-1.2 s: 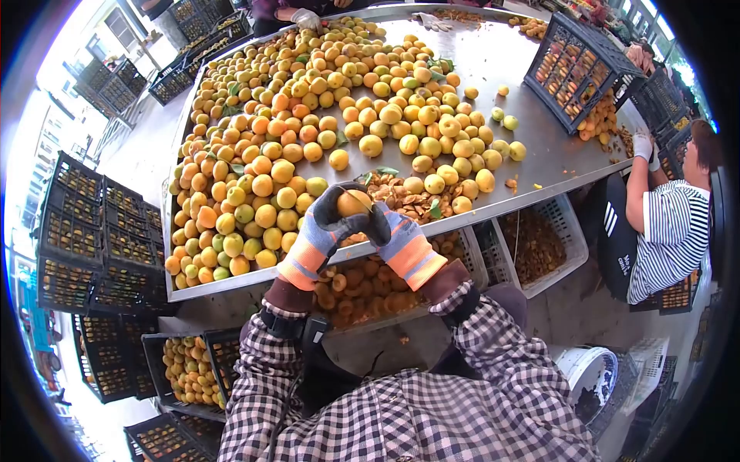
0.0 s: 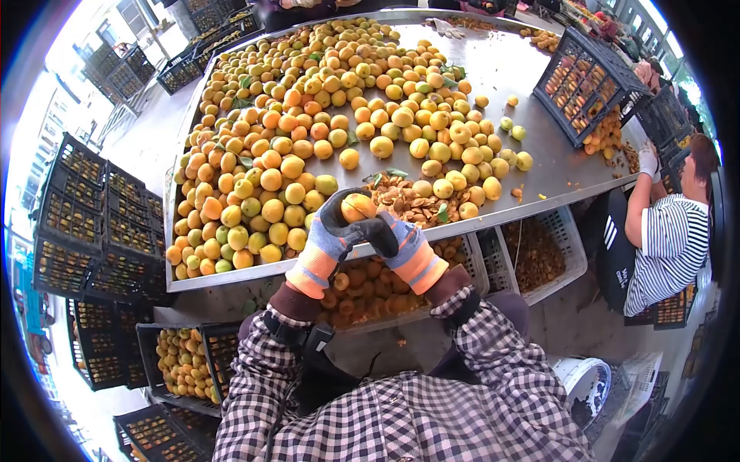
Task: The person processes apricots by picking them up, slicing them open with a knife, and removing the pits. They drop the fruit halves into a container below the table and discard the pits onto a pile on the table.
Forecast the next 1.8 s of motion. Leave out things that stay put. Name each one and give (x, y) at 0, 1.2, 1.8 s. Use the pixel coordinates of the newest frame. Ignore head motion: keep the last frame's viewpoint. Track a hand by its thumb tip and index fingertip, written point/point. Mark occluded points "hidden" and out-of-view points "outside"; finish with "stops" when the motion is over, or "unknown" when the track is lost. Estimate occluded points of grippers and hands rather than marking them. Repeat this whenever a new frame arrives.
yellow-orange apricot: (357, 208) (365, 208) (368, 221)
right hand: (373, 239)/(371, 224) (370, 230)/(368, 193) (370, 244)/(370, 204)

